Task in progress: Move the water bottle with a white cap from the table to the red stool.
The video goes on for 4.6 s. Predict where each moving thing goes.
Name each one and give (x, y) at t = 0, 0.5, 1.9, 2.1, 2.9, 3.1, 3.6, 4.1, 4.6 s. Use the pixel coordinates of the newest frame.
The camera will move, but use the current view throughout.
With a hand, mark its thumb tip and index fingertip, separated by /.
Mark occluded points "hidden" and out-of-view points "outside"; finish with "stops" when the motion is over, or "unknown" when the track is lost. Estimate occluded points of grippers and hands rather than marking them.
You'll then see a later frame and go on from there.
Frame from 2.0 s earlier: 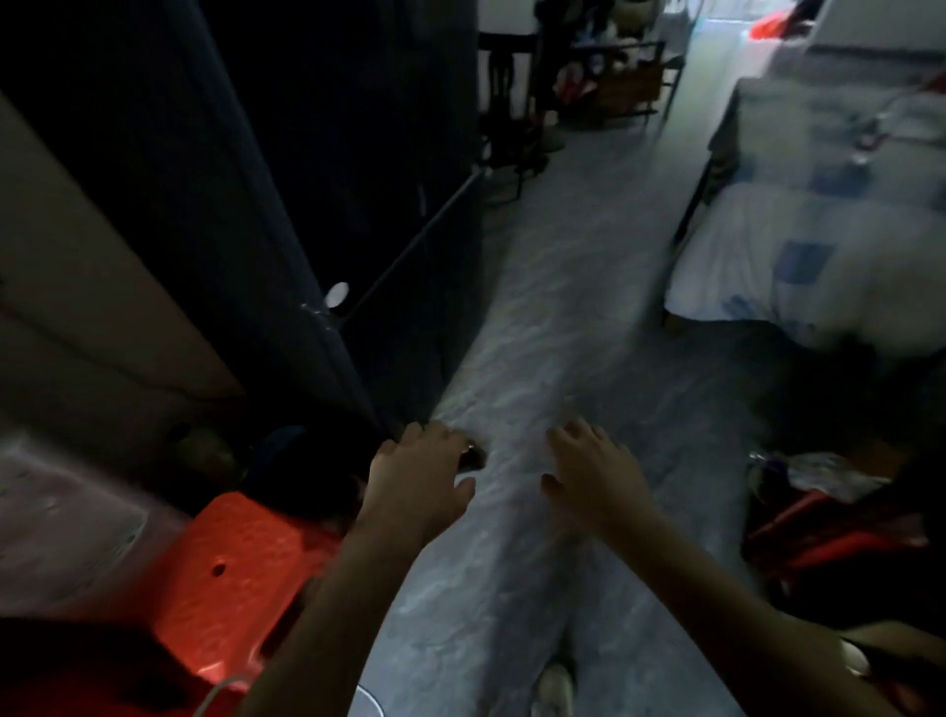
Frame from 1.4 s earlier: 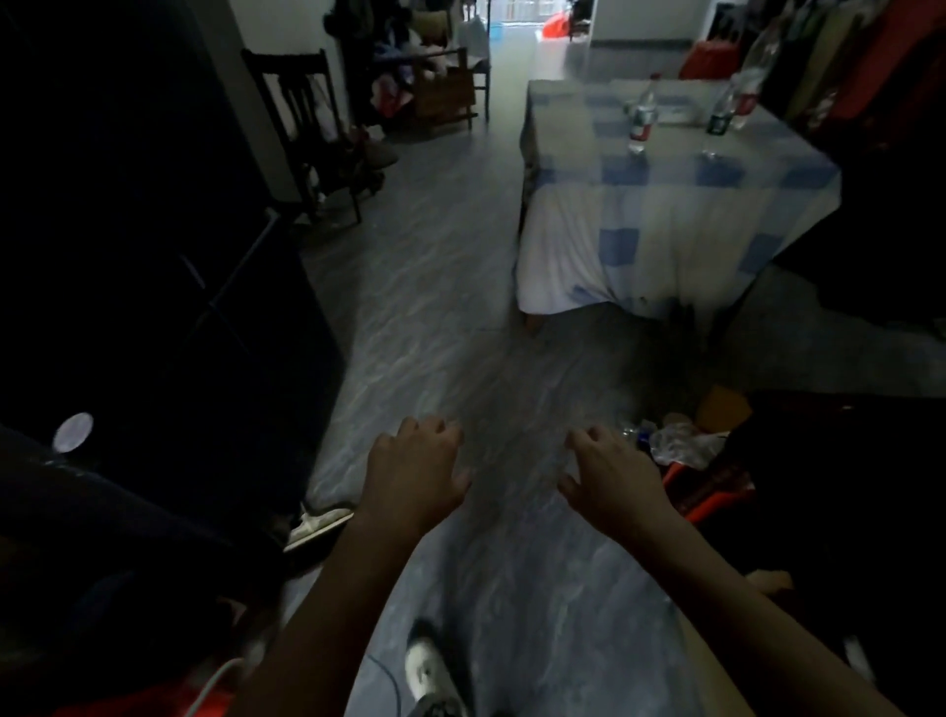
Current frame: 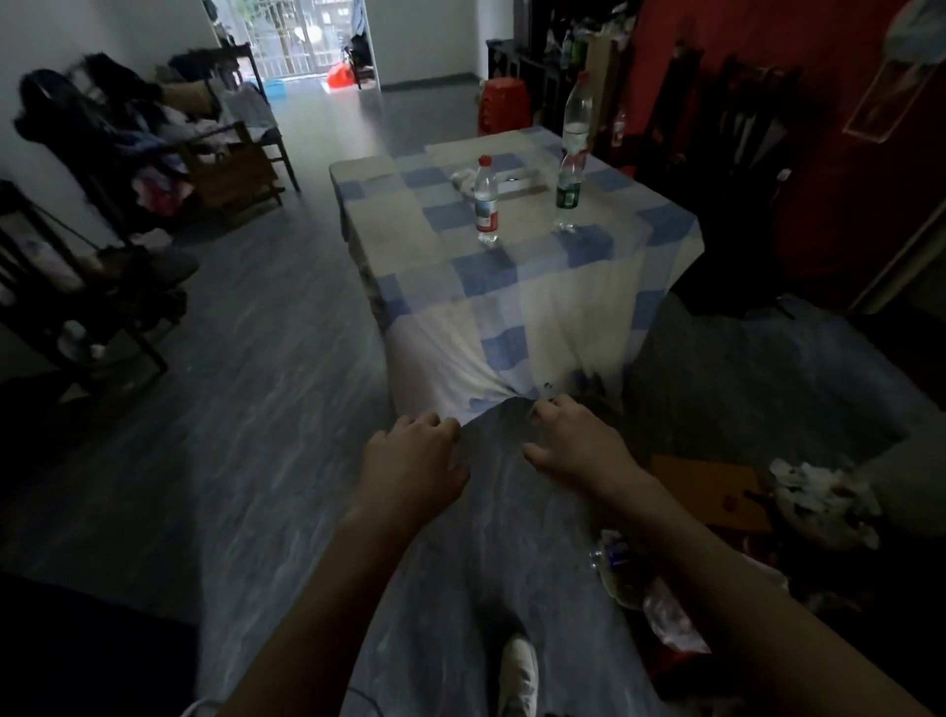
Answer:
small water bottle with white cap and green label: (569, 189) (569, 189) (569, 189) (569, 189) (569, 188) (568, 188) (583, 151) (592, 153) (610, 152)
left hand: (476, 454)/(457, 434) (527, 306)/(517, 294) (563, 171)/(557, 164) (568, 165)/(558, 154) (576, 177)/(576, 159) (575, 177)/(577, 162) (596, 133)/(589, 129) (613, 118)/(607, 110) (629, 120)/(626, 110)
right hand: (519, 446)/(531, 416) (565, 320)/(571, 303) (587, 190)/(591, 191) (593, 181)/(594, 180) (597, 191)/(595, 190) (597, 194)/(595, 194) (594, 177)/(595, 175) (601, 171)/(608, 163) (614, 170)/(621, 162)

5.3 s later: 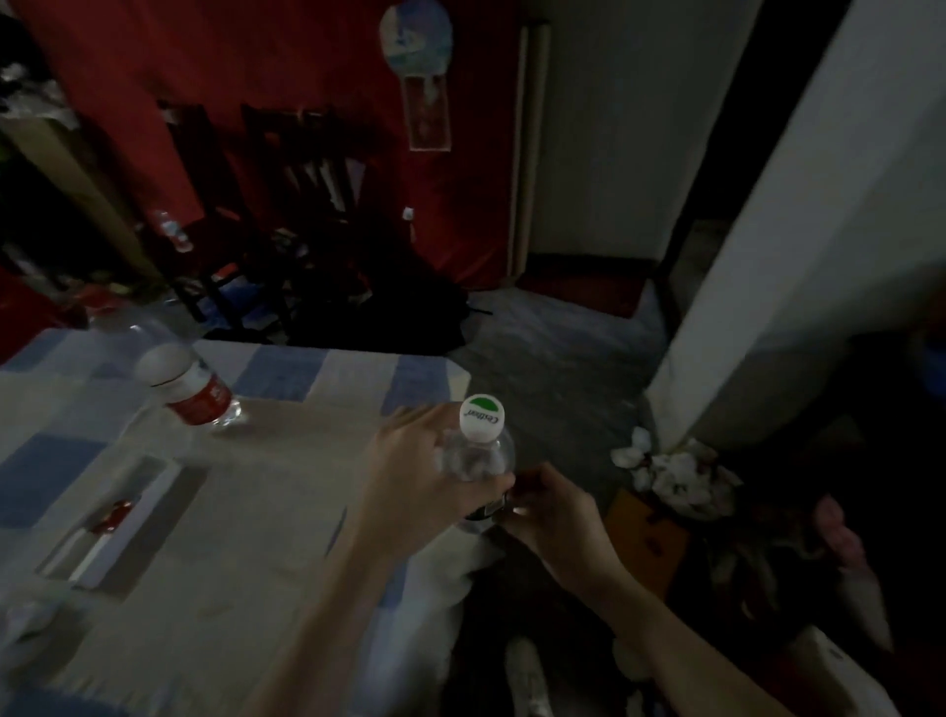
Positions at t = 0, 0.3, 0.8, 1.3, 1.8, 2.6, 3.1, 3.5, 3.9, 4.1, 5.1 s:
small water bottle with white cap and green label: (480, 461) (650, 509) outside hidden hidden hidden hidden hidden hidden hidden hidden
left hand: (507, 479)/(480, 444) (705, 562)/(678, 482) outside unknown
right hand: (499, 522)/(505, 486) (637, 576)/(658, 542) outside unknown

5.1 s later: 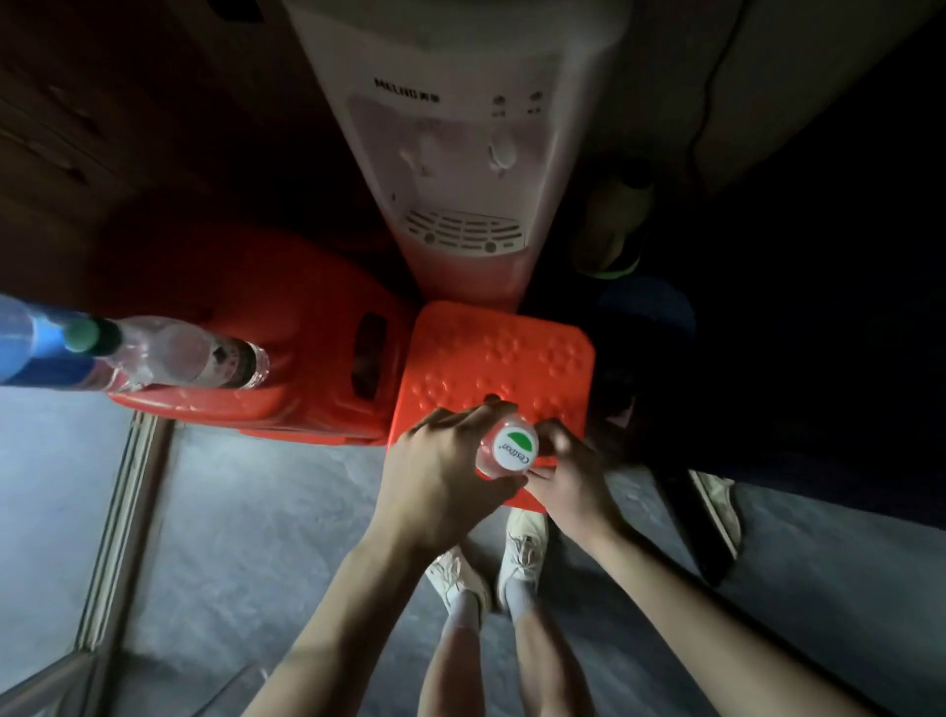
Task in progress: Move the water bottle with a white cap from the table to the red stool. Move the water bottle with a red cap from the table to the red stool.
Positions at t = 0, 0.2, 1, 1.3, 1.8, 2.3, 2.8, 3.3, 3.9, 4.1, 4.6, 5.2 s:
small water bottle with white cap and green label: (507, 448) (510, 390) (516, 345) (516, 345) (516, 345) (516, 345) (516, 345) hidden hidden hidden hidden hidden
left hand: (521, 482)/(515, 412) (528, 409)/(520, 356) (524, 389)/(513, 306) (536, 380)/(534, 333) (893, 660)/(895, 546) unknown
right hand: (512, 473)/(523, 449) (516, 418)/(526, 395) (533, 398)/(541, 369) (598, 432)/(597, 387) outside outside unknown

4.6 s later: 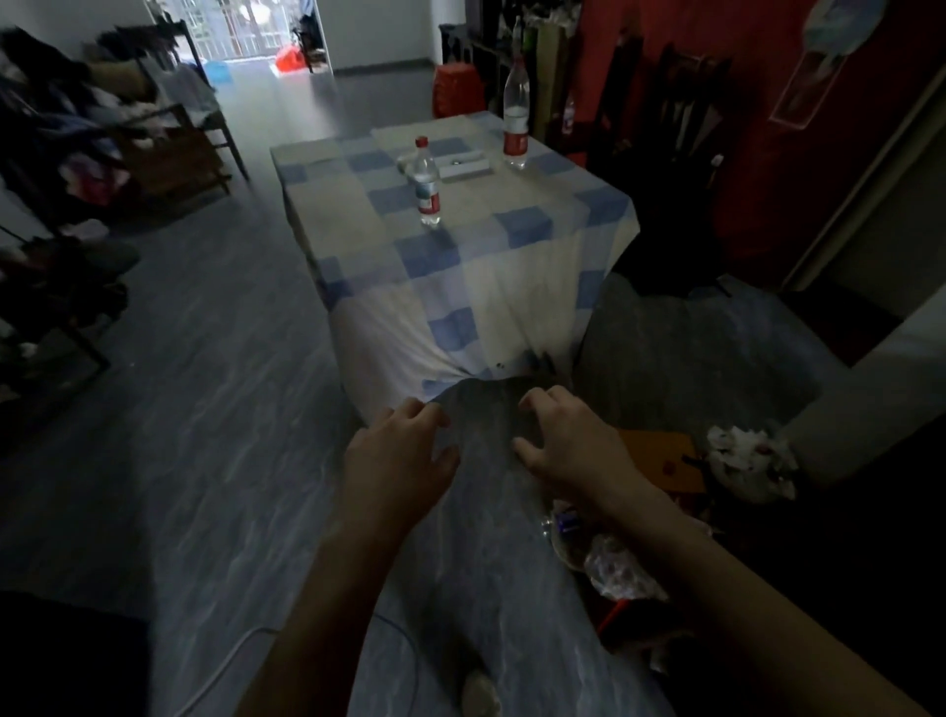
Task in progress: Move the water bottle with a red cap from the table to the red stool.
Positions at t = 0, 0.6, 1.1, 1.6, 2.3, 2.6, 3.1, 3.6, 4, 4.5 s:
small water bottle with red cap: (426, 183) (426, 183) (426, 183) (426, 183) (428, 186) (427, 188) (428, 187) (434, 149) (454, 159) (489, 173)
left hand: (459, 441)/(445, 425) (434, 316)/(426, 308) (413, 214)/(408, 211) (407, 179)/(404, 173) (428, 170)/(421, 152) (428, 168)/(427, 154) (427, 166)/(430, 157) (433, 123)/(434, 118) (453, 131)/(450, 122) (486, 147)/(485, 139)
right hand: (510, 437)/(521, 406) (474, 318)/(483, 302) (446, 220)/(452, 208) (439, 184)/(444, 179) (441, 171)/(448, 169) (442, 171)/(449, 170) (441, 183)/(449, 180) (436, 167)/(446, 157) (446, 155)/(456, 145) (476, 163)/(491, 159)

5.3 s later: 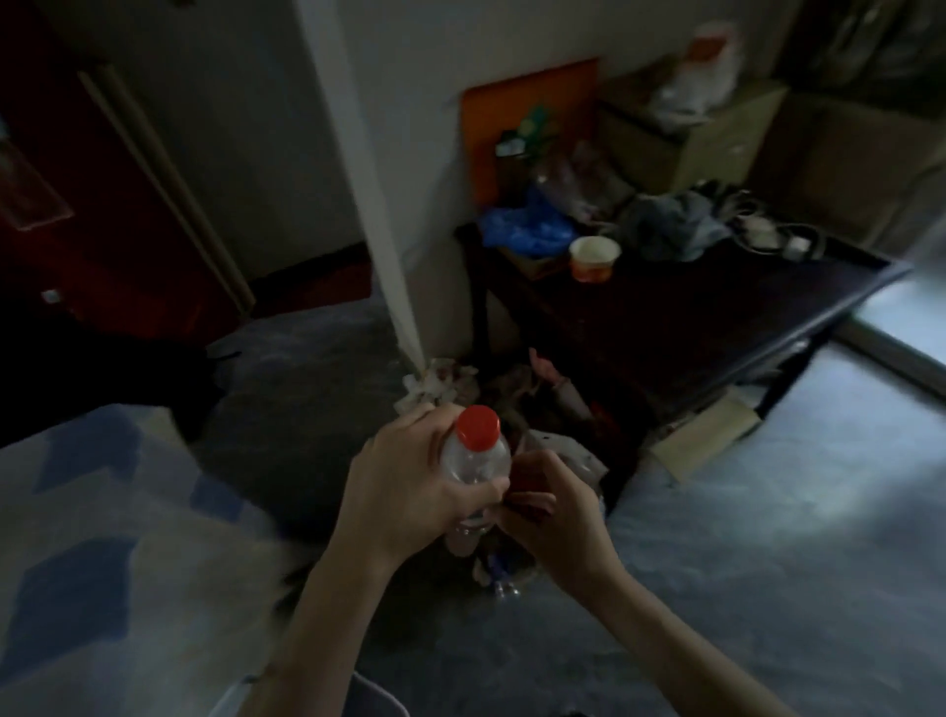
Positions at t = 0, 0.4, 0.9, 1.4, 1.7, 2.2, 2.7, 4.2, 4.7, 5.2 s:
small water bottle with red cap: (476, 466) (870, 495) outside outside outside outside outside outside outside outside
left hand: (513, 488)/(484, 429) (938, 541)/(902, 460) outside outside outside outside outside outside outside outside
right hand: (491, 509)/(505, 476) (840, 529)/(870, 518) outside outside outside outside outside unknown

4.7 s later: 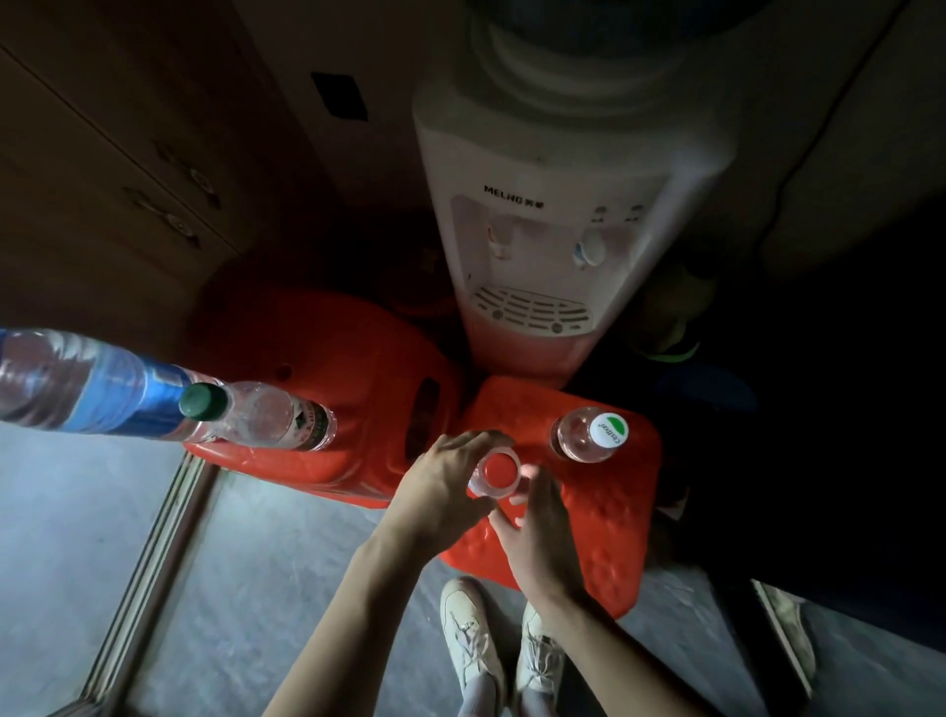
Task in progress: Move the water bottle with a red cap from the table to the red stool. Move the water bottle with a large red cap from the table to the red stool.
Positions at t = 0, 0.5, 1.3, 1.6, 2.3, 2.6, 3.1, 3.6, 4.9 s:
left hand: (494, 501)/(511, 440) (498, 509)/(482, 421) outside/(641, 518) unknown
right hand: (487, 506)/(512, 471) (495, 551)/(506, 522) outside unknown

